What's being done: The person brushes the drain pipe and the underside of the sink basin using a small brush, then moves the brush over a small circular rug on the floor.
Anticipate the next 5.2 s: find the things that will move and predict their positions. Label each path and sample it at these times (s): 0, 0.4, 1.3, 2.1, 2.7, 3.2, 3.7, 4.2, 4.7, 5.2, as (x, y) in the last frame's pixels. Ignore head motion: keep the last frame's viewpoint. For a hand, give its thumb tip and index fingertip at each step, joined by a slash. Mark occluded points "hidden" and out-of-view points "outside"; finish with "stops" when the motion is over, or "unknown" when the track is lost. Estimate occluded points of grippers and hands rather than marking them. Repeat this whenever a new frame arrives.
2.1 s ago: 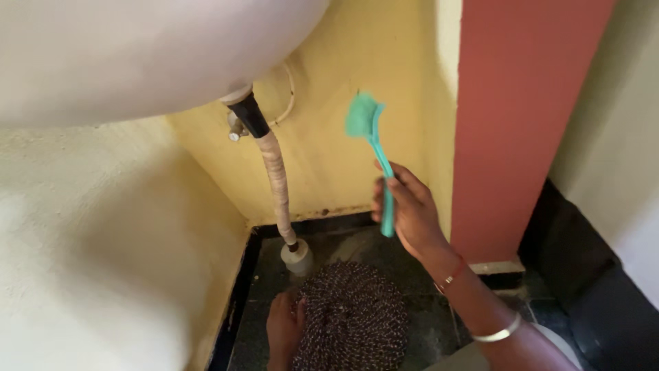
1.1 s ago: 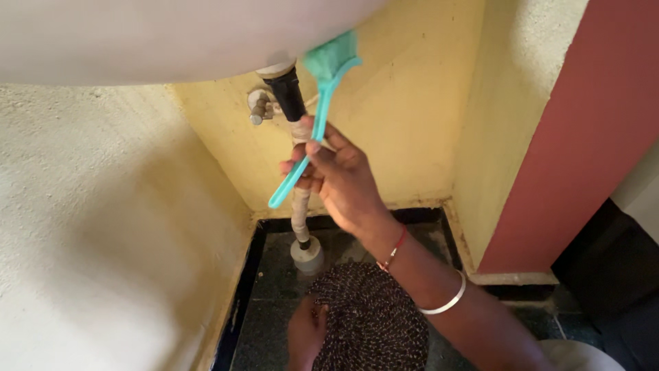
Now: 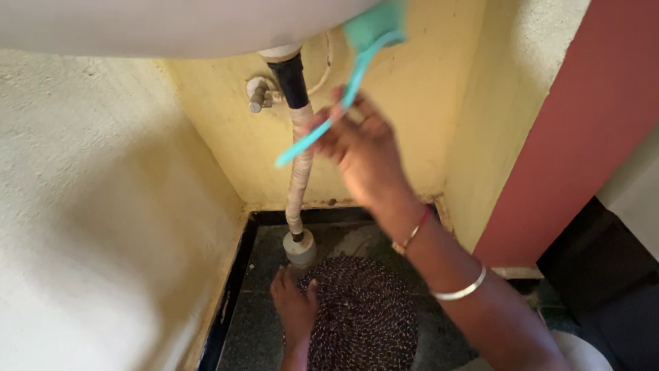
teal plastic cleaning brush: (355, 80) (302, 108) (292, 106) (434, 33) outside outside outside outside outside (437, 133)
right hand: (339, 111)/(332, 98) (283, 144)/(281, 137) (262, 142)/(266, 132) (409, 64)/(417, 39) outside outside outside outside (478, 10)/(495, 11) (428, 142)/(432, 130)

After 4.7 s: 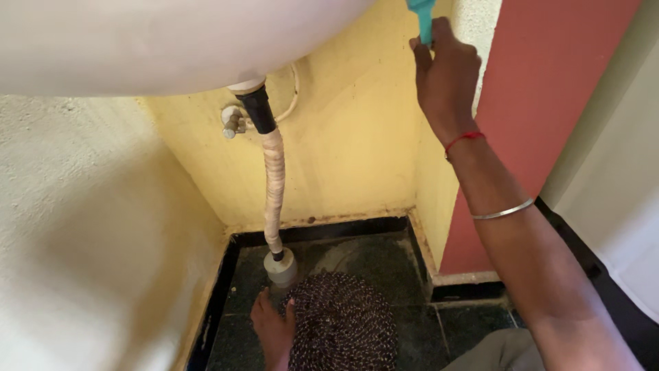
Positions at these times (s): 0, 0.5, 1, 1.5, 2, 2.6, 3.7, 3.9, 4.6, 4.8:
teal plastic cleaning brush: (424, 23) (395, 148) (386, 272) (362, 287) (362, 280) (372, 152) (353, 236) (359, 227) (294, 110) (292, 112)
left hand: (289, 301)/(264, 289) (289, 302)/(266, 292) (289, 306)/(282, 301) (290, 308)/(284, 305) (292, 309)/(286, 305) (293, 308)/(286, 304) (365, 258)/(363, 245) (380, 244)/(376, 232) (294, 165)/(290, 150) (292, 165)/(287, 152)
right hand: (414, 40)/(428, 41) (387, 156)/(391, 145) (388, 285)/(395, 279) (376, 302)/(379, 300) (375, 294)/(375, 283) (389, 179)/(371, 178) (370, 259)/(368, 240) (378, 251)/(377, 228) (417, 198)/(458, 159) (425, 184)/(470, 152)

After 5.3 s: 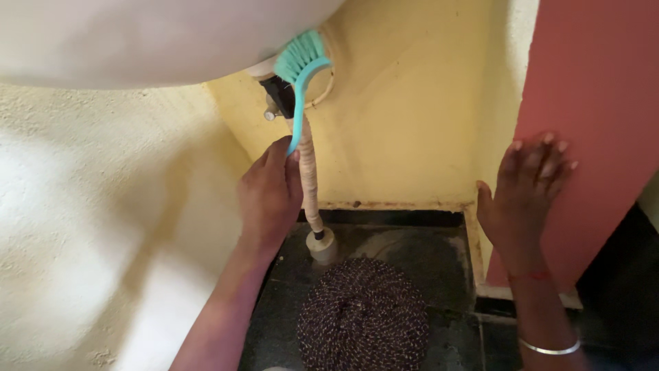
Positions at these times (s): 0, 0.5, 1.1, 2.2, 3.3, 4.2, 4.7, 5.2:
teal plastic cleaning brush: (300, 99) (306, 86) (337, 64) (358, 49) (294, 97) (308, 83) (336, 71) (338, 70)
left hand: (296, 154)/(293, 141) (287, 136)/(280, 119) (314, 112)/(309, 94) (333, 96)/(328, 80) (281, 148)/(278, 129) (285, 143)/(284, 123) (314, 122)/(312, 103) (316, 118)/(314, 105)
right hand: (478, 181)/(518, 141) (466, 186)/(519, 142) (464, 186)/(519, 143) (464, 191)/(516, 146) stops

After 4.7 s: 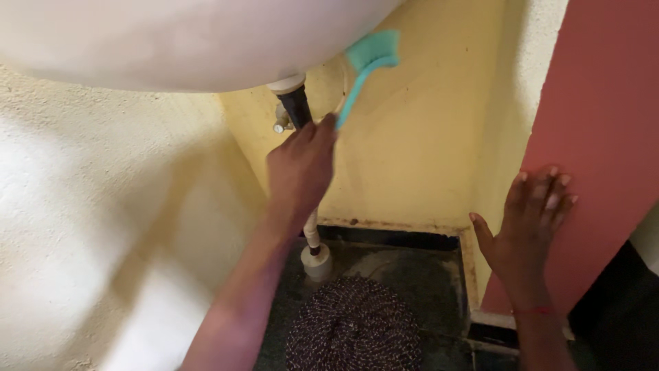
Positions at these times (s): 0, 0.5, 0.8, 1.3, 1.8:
teal plastic cleaning brush: (356, 89) (357, 88) (402, 45) (400, 28) (391, 44)
left hand: (331, 135)/(331, 117) (333, 132)/(332, 119) (372, 87)/(366, 77) (366, 67)/(366, 55) (361, 81)/(360, 78)

